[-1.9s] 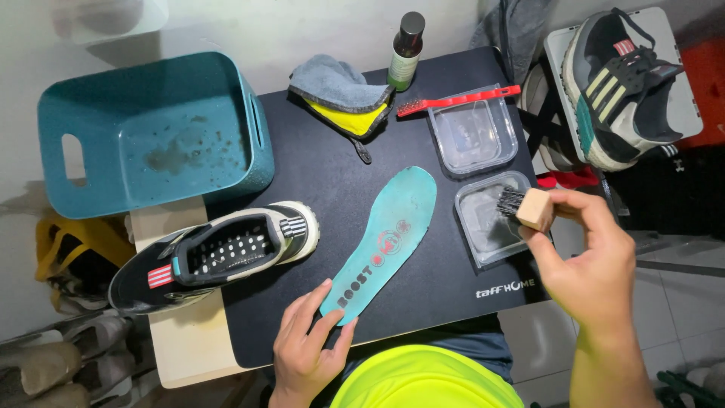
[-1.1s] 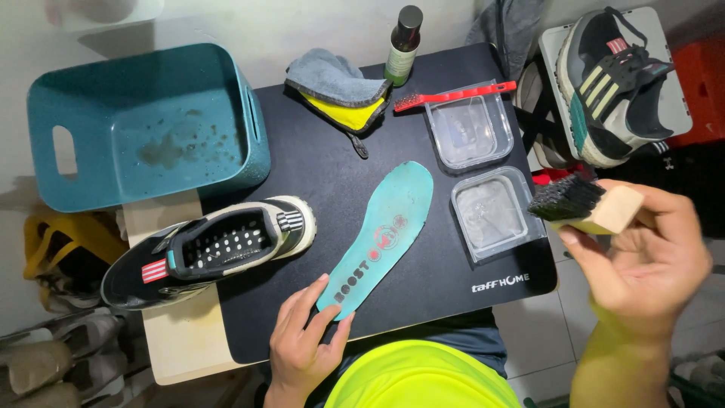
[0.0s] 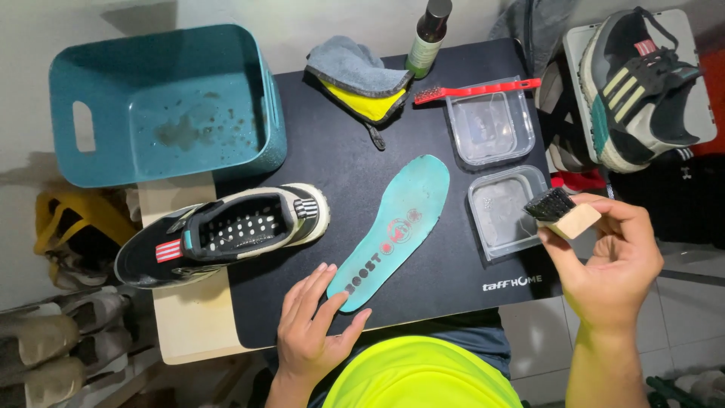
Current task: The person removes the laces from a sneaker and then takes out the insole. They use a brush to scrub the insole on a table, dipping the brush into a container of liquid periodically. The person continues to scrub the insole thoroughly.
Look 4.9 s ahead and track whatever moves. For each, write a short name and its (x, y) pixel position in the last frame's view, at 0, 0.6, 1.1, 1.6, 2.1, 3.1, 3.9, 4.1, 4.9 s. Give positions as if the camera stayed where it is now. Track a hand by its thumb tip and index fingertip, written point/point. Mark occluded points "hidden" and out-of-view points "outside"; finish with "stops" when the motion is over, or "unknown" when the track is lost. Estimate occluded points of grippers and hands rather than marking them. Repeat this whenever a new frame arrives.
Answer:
teal insole: (395, 231) (386, 231) (379, 232) (378, 229) (373, 231) (365, 225) (366, 225) (370, 219) (364, 222)
wooden block brush: (564, 214) (509, 227) (399, 268) (351, 277) (339, 290) (331, 299) (333, 297) (344, 276) (343, 259)
left hand: (369, 310)/(346, 298) (349, 305)/(332, 295) (360, 309)/(316, 278) (340, 303)/(329, 303) (332, 309)/(326, 308) (322, 318)/(319, 318) (329, 328)/(322, 311) (334, 312)/(326, 302) (334, 313)/(323, 302)
right hand: (541, 230)/(590, 209) (529, 234)/(528, 217) (420, 273)/(401, 252) (335, 296)/(346, 262) (324, 306)/(332, 277) (317, 318)/(321, 286) (317, 315)/(332, 276) (330, 286)/(339, 255) (328, 269)/(337, 241)

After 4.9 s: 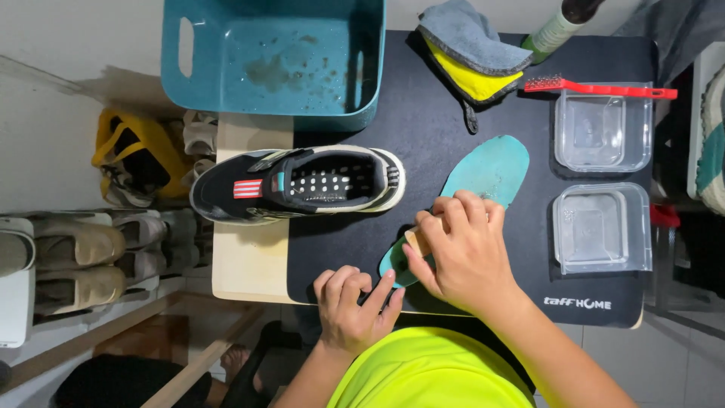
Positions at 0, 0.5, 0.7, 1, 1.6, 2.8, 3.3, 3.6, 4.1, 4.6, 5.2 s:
wooden block brush: (424, 238) (460, 210) (408, 268) (453, 206) (438, 211) (424, 251) (455, 225) (462, 228) (445, 246) (437, 255) (453, 245)
left hand: (401, 289)/(392, 276) (402, 290)/(392, 275) (395, 290)/(382, 291) (401, 290)/(394, 275) stops
right hand: (406, 244)/(421, 218) (441, 213)/(462, 191) (390, 275)/(401, 249) (432, 211)/(450, 187) (416, 217)/(436, 192) (408, 248)/(425, 234) (436, 228)/(452, 217) (443, 230)/(457, 214) (427, 256)/(437, 241) (418, 268)/(429, 252) (435, 249)/(445, 235)

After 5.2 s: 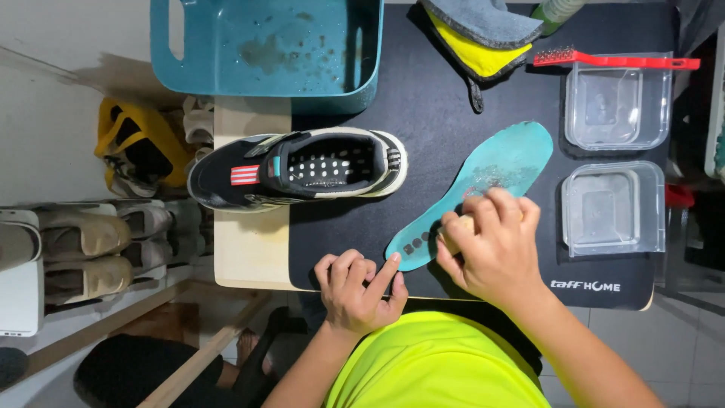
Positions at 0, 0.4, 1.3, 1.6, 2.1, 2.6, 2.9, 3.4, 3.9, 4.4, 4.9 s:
wooden block brush: (460, 230) (433, 267) (473, 224) (458, 240) (432, 227) (445, 218) (454, 230) (462, 239) (412, 260) (436, 219) (451, 202)
left hand: (395, 274)/(398, 256) (396, 282)/(397, 257) (395, 277)/(402, 259) (395, 277)/(402, 259) (395, 276)/(401, 260) (400, 278)/(396, 256) (413, 261)/(395, 236) (407, 266)/(408, 267) (405, 287)/(388, 279) (400, 280)/(399, 262) (399, 277)/(399, 262)
right hand: (440, 234)/(452, 220) (397, 284)/(411, 267) (448, 231)/(462, 215) (437, 250)/(448, 232) (405, 237)/(417, 218) (428, 215)/(444, 202) (440, 229)/(453, 214) (449, 238)/(458, 223) (390, 275)/(407, 242) (414, 226)/(425, 205) (431, 209)/(443, 194)

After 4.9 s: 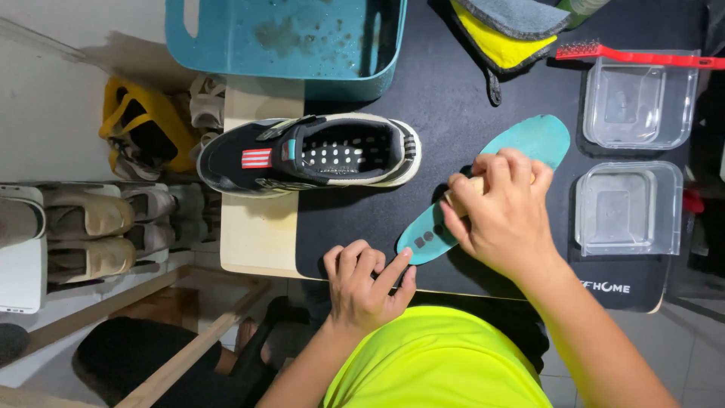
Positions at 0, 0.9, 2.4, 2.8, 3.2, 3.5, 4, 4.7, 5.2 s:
teal insole: (484, 189) (493, 185) (484, 181) (479, 187) (481, 185) (482, 185) (467, 194) (462, 197) (458, 200)
wooden block brush: (467, 193) (422, 251) (442, 239) (500, 193) (484, 203) (469, 220) (441, 239) (475, 208) (494, 195)
left hand: (410, 267)/(411, 252) (401, 262)/(401, 267) (409, 268)/(407, 253) (407, 268)/(408, 253) (407, 267)/(408, 253) (406, 260)/(408, 253) (389, 268)/(391, 266) stops
right hand: (445, 199)/(459, 184) (399, 260)/(410, 238) (426, 241)/(440, 225) (476, 198)/(500, 183) (457, 213)/(472, 195) (452, 219)/(468, 203) (422, 247)/(432, 232) (456, 207)/(469, 194) (478, 196)/(492, 181)

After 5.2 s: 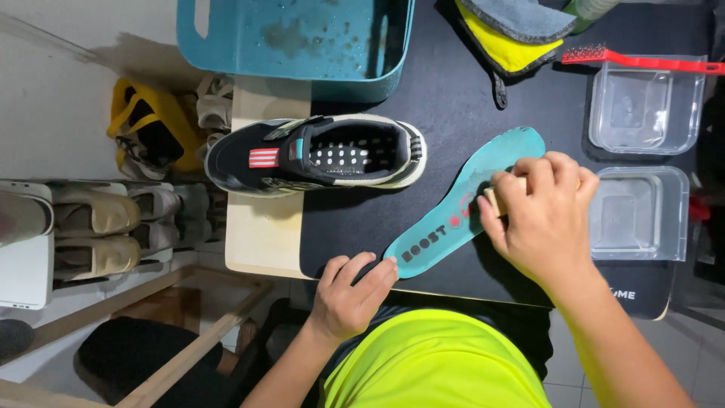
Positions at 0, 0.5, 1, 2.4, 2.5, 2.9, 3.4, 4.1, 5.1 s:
teal insole: (464, 202) (470, 198) (462, 203) (444, 224) (442, 228) (442, 222) (438, 232) (431, 233) (437, 230)
wooden block brush: (501, 197) (473, 223) (491, 192) (498, 217) (495, 224) (421, 252) (484, 188) (480, 202) (523, 153)
left hand: (393, 272)/(395, 269) (387, 270)/(402, 268) (387, 270)/(402, 269) (356, 272)/(361, 272) (361, 282)/(355, 269) (405, 291)/(402, 251) (407, 294)/(400, 256) stops
right hand: (484, 198)/(499, 184) (454, 225)/(466, 211) (472, 193)/(486, 181) (479, 209)/(496, 210) (476, 219)/(492, 218) (386, 272)/(399, 248) (453, 197)/(468, 183) (433, 221)/(454, 202) (483, 160)/(505, 148)

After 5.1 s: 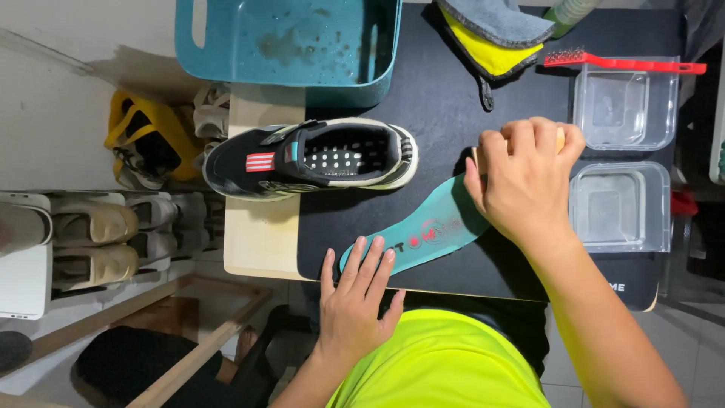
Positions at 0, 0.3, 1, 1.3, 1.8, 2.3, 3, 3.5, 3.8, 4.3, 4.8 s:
teal insole: (431, 228) (414, 227) (429, 226) (427, 227) (427, 229) (399, 253) (385, 238) (384, 245) stops
wooden block brush: (510, 151) (468, 217) (478, 167) (488, 189) (475, 202) (508, 233) (439, 263) (480, 198) (418, 255) (434, 240) (446, 248)
left hand: (402, 291)/(393, 253) (402, 291)/(391, 255) (402, 289)/(394, 252) (401, 290)/(394, 253) (401, 289)/(393, 254) (326, 277)/(340, 268) (413, 306)/(386, 255) (403, 311)/(383, 264) (387, 306)/(381, 269) (392, 301)/(379, 267) (394, 305)/(383, 263)
right hand: (473, 159)/(493, 147) (409, 242)/(420, 221) (440, 182)/(454, 168) (445, 196)/(463, 176) (447, 207)/(461, 194) (505, 230)/(511, 220) (425, 265)/(439, 245) (449, 204)/(464, 193) (382, 282)/(392, 267) (402, 250)/(417, 236) (428, 247)/(443, 233)

